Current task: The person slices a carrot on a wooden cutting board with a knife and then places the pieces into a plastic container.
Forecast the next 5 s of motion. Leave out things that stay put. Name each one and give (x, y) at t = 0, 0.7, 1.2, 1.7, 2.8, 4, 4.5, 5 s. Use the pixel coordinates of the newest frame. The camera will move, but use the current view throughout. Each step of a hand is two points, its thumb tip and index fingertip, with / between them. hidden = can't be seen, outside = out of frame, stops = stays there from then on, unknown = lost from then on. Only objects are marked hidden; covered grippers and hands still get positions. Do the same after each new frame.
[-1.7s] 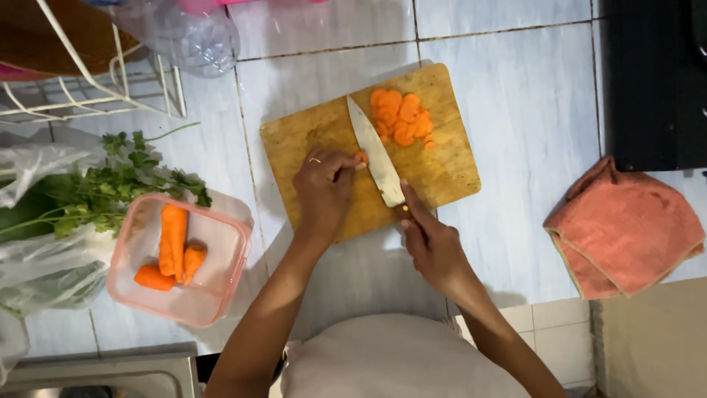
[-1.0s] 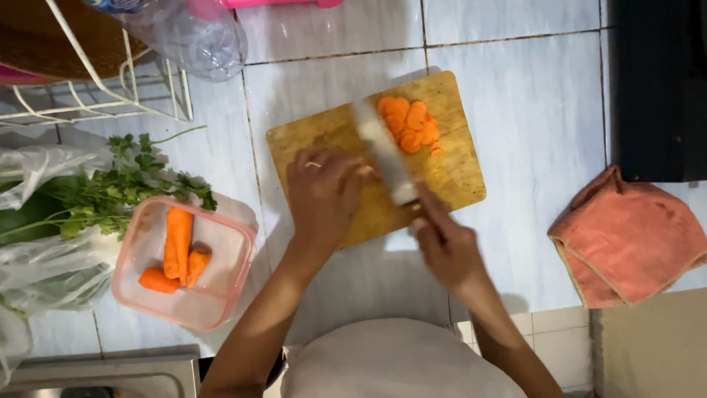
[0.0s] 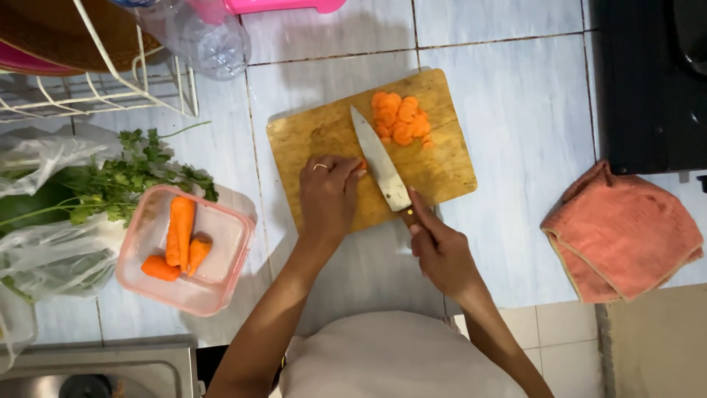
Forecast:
kitchen knife with wooden handle: (394, 192) (392, 196) (387, 189) (379, 191) (406, 197) (404, 210) (387, 213) (386, 213)
small carrot stub: (361, 165) (360, 169) (362, 164) (359, 162) (366, 165) (349, 156) (352, 152) (354, 152)
left hand: (361, 169)/(358, 162) (358, 167)/(359, 166) (356, 169)/(361, 165) (352, 166)/(358, 162) (367, 166)/(363, 154) (342, 157)/(344, 147) (343, 159)/(350, 150) (346, 162)/(354, 154)
right hand: (414, 228)/(412, 189) (409, 230)/(407, 193) (401, 224)/(402, 186) (392, 227)/(393, 185) (415, 225)/(418, 218) (408, 232)/(406, 195) (394, 235)/(393, 193) (393, 234)/(393, 192)

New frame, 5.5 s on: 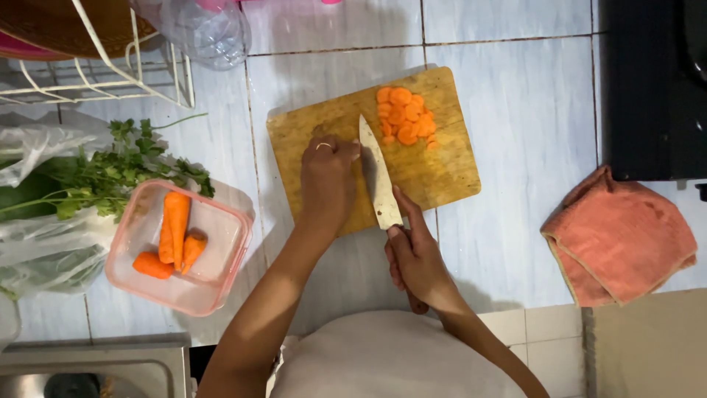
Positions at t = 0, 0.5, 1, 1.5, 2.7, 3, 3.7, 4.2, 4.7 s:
kitchen knife with wooden handle: (387, 210) (386, 204) (384, 199) (379, 180) (392, 210) (390, 202) (412, 232) (404, 219) (411, 209)
left hand: (349, 158)/(358, 149) (354, 154)/(360, 150) (355, 152)/(360, 150) (350, 158)/(360, 143) (337, 154)/(349, 145) (340, 158)/(349, 148) (342, 151)/(346, 146) (335, 166)/(333, 150) (355, 173)/(351, 167)
right hand: (393, 231)/(396, 190) (389, 226)/(393, 184) (386, 218)/(392, 174) (380, 201)/(385, 154) (397, 228)/(396, 183) (394, 222)/(396, 175) (422, 253)/(414, 206) (406, 234)/(403, 190) (415, 231)/(414, 186)

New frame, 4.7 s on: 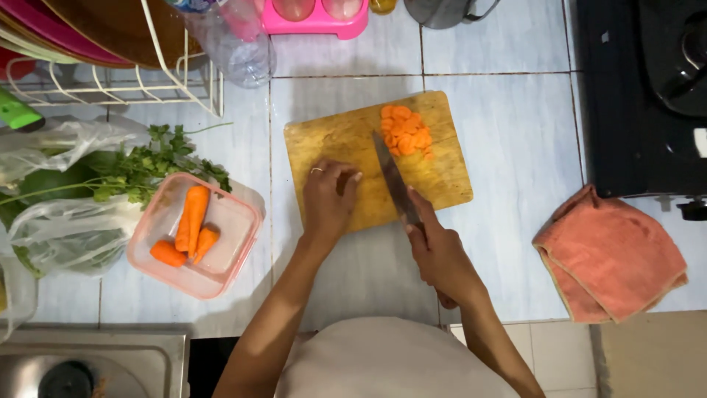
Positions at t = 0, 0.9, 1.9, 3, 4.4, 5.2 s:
kitchen knife with wooden handle: (407, 210) (373, 208) (419, 206) (444, 217) (419, 208) (423, 207)
short tapered carrot: (205, 243) hidden (367, 164) (362, 168) (368, 159) (365, 161)
left hand: (356, 177)/(354, 172) (199, 246)/(198, 225) (371, 173)/(368, 144) (364, 183)/(370, 160) (380, 159)/(369, 151) (380, 160)/(364, 154)
right hand: (409, 230)/(410, 190) (373, 226)/(365, 207) (418, 225)/(423, 201) (456, 236)/(457, 227) (431, 241)/(421, 194) (440, 236)/(427, 193)

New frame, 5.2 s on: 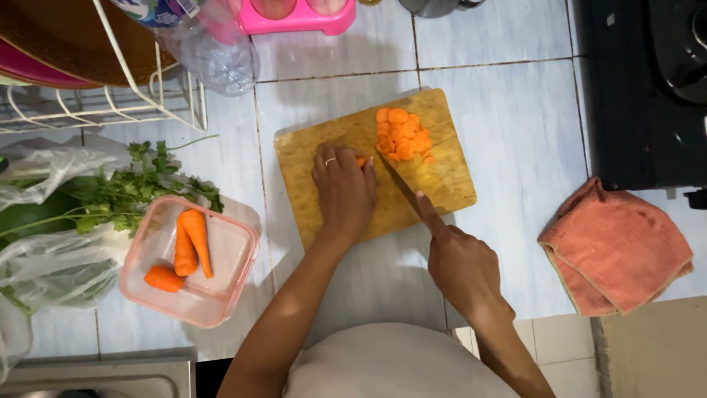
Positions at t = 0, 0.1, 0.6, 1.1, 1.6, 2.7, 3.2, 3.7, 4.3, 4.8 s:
kitchen knife with wooden handle: (420, 209) (419, 206) (403, 197) (422, 211) (409, 205) (393, 192) (412, 194) (412, 201) stops
right hand: (439, 238)/(423, 194) (437, 238)/(424, 193) (422, 234)/(405, 184) (436, 240)/(424, 196) (425, 240)/(410, 192) (417, 233)/(395, 183) (429, 224)/(416, 176) (429, 235)/(412, 191) (426, 221)/(412, 174) (426, 230)/(410, 184)

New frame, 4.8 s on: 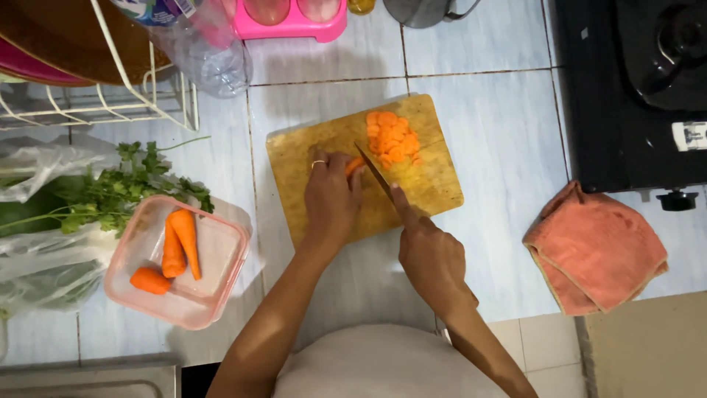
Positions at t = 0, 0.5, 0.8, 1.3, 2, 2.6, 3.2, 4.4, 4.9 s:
kitchen knife with wooden handle: (395, 200) (376, 178) (401, 205) (392, 195) (403, 203) (375, 164) (395, 200) (398, 203) (372, 164)
right hand: (414, 232)/(398, 186) (395, 217)/(376, 167) (421, 236)/(406, 192) (408, 227)/(396, 183) (418, 231)/(408, 187) (392, 199)/(377, 154) (413, 232)/(399, 187) (416, 233)/(402, 190) (394, 202)/(374, 155)

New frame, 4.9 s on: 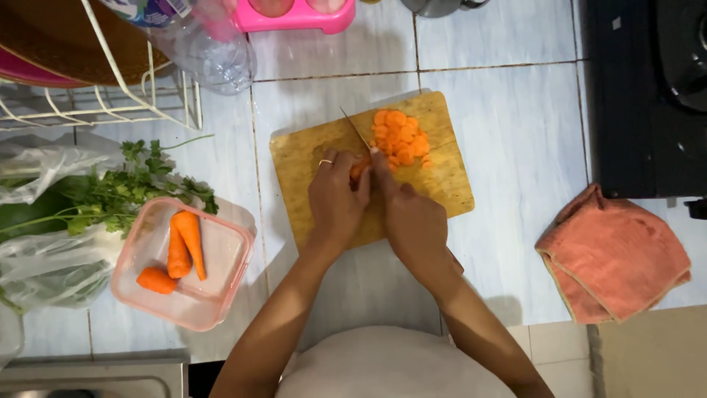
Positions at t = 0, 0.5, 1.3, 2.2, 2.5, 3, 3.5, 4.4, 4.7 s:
kitchen knife with wooden handle: (379, 164) (413, 207) (379, 170) (404, 207) (399, 204) (376, 169) (402, 206) (393, 186) (404, 201)
right hand: (401, 203)/(381, 155) (428, 237)/(419, 191) (397, 202)/(382, 154) (428, 244)/(406, 197) (423, 241)/(401, 195) (401, 212)/(379, 162) (421, 238)/(407, 195) (409, 219)/(397, 172) (423, 237)/(411, 188)

